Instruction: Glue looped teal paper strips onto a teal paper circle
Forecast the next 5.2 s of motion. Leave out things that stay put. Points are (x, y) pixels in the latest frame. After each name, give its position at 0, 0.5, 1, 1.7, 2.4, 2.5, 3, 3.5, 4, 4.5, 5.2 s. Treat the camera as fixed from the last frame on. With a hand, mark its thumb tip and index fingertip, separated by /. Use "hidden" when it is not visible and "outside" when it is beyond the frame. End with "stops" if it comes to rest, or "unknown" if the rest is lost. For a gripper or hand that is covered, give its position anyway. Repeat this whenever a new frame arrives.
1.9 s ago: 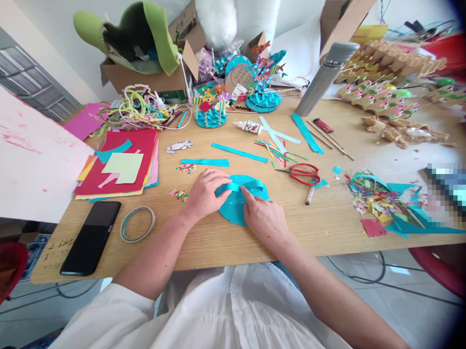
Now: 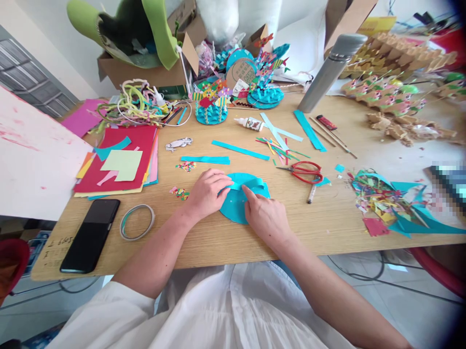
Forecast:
left hand: (229, 188)/(234, 186) (230, 188)/(235, 186) (230, 188)/(236, 186) (232, 189)/(235, 186) (231, 189)/(235, 187) (231, 189)/(235, 188) (230, 189)/(235, 187) (230, 189)/(235, 186) (234, 190)/(235, 185) (239, 189)/(238, 181) (255, 204)/(246, 191)
right hand: (250, 200)/(243, 187) (249, 200)/(243, 187) (249, 201)/(243, 188) (248, 195)/(244, 195) (247, 196)/(245, 199) (248, 195)/(245, 199) (249, 197)/(242, 192) (253, 185)/(244, 182) (244, 178)/(249, 182) (245, 176)/(252, 183) (256, 156)/(252, 176)

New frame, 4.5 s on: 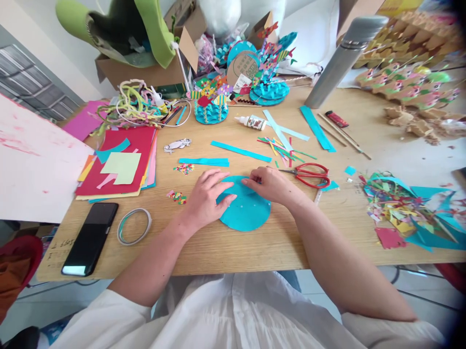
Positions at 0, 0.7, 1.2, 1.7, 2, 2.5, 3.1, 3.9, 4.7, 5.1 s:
left hand: (236, 195)/(236, 186) (253, 210)/(245, 196) stops
right hand: (243, 180)/(252, 187) (255, 159)/(252, 179) (254, 162)/(252, 181) (275, 182)/(266, 173) (269, 206)/(260, 192) (265, 206)/(256, 193) (265, 207)/(256, 193) (261, 208)/(254, 195) stops

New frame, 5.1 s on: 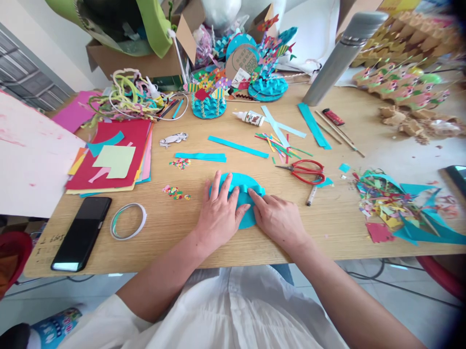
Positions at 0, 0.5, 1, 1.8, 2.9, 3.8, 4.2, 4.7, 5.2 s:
right hand: (256, 203)/(249, 191) (258, 205)/(250, 192) (255, 199)/(254, 200) (254, 201)/(253, 200) (244, 202)/(237, 190) (240, 201)/(239, 191) (240, 202)/(238, 190) (240, 202)/(238, 191) (241, 202)/(239, 194)

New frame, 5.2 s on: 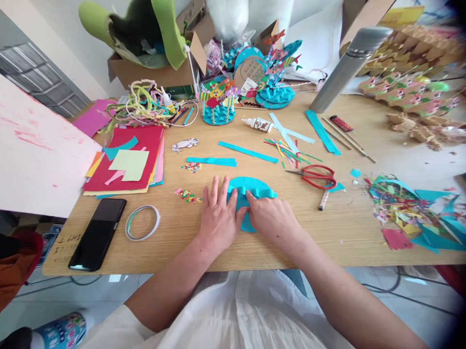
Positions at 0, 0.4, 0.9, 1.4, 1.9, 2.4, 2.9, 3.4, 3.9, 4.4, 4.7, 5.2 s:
teal paper circle: (248, 204) (248, 204) (248, 204) (248, 204) (248, 204) (248, 204) (248, 204) (248, 204) (249, 204) (256, 195) stops
teal paper strip: (250, 193) (250, 193) (249, 193) (250, 193) (252, 192) (252, 193) (253, 192) (253, 192) (252, 192) (260, 184) stops
right hand: (253, 206)/(250, 198) (252, 205)/(249, 196) (252, 205)/(249, 197) (253, 203)/(249, 195) (252, 206)/(249, 194) (251, 205)/(247, 200) (288, 187)/(274, 177) (302, 194)/(297, 178) (277, 171)/(266, 172) (295, 166)/(280, 167) (289, 174)/(283, 166) (289, 176)/(283, 167)

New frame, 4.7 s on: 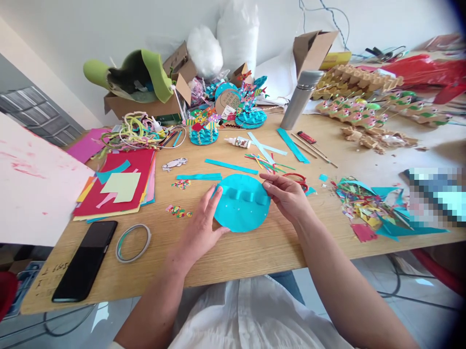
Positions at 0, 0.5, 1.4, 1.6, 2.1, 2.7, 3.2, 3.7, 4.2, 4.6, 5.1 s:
teal paper circle: (242, 204) (241, 205) (233, 209) stops
teal paper strip: (244, 195) (243, 195) (235, 197) (230, 196) stops
teal paper strip: (232, 166) (232, 166) (232, 166) (232, 166) (229, 166) (241, 159) (236, 201) (233, 203) stops
left hand: (227, 227)/(222, 188) (224, 221)/(211, 185) (209, 218)/(207, 189) (205, 215)/(202, 186) (203, 212)/(200, 187) (208, 205)/(201, 187) (195, 196)/(190, 180) (190, 205)/(204, 198) (192, 209)/(206, 204) (195, 211)/(208, 206) (198, 214)/(210, 205)
right hand: (262, 183)/(259, 177) (263, 185)/(259, 177) (249, 189)/(248, 185) (248, 180)/(245, 178) (225, 166)/(228, 165) (238, 159)/(235, 155) (229, 199)/(238, 207) (227, 203)/(231, 210) (227, 204)/(228, 209) stops

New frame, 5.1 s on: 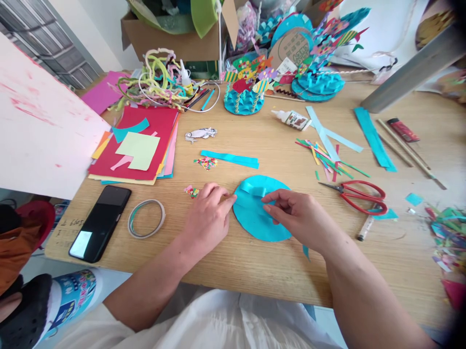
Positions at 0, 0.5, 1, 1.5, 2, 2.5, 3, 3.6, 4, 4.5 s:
teal paper strip: (269, 207) (269, 207) (269, 208) (270, 207) (274, 208) (276, 209) (280, 211) (290, 221) (296, 212) (290, 210)
left hand: (222, 206)/(239, 198) (223, 207)/(239, 200) (224, 207)/(238, 200) (226, 208)/(237, 200) (228, 210)/(239, 201) (228, 210)/(241, 202) (226, 208)/(240, 202) (266, 217)/(283, 180) (265, 202)/(279, 184) (268, 202)/(278, 182)
right hand: (264, 207)/(261, 205) (264, 206)/(261, 205) (264, 206)/(261, 204) (263, 203)/(260, 202) (265, 202)/(262, 198) (268, 202)/(262, 195) (273, 210)/(265, 195) (277, 217)/(263, 191) (322, 231)/(304, 217) (316, 228)/(313, 224)

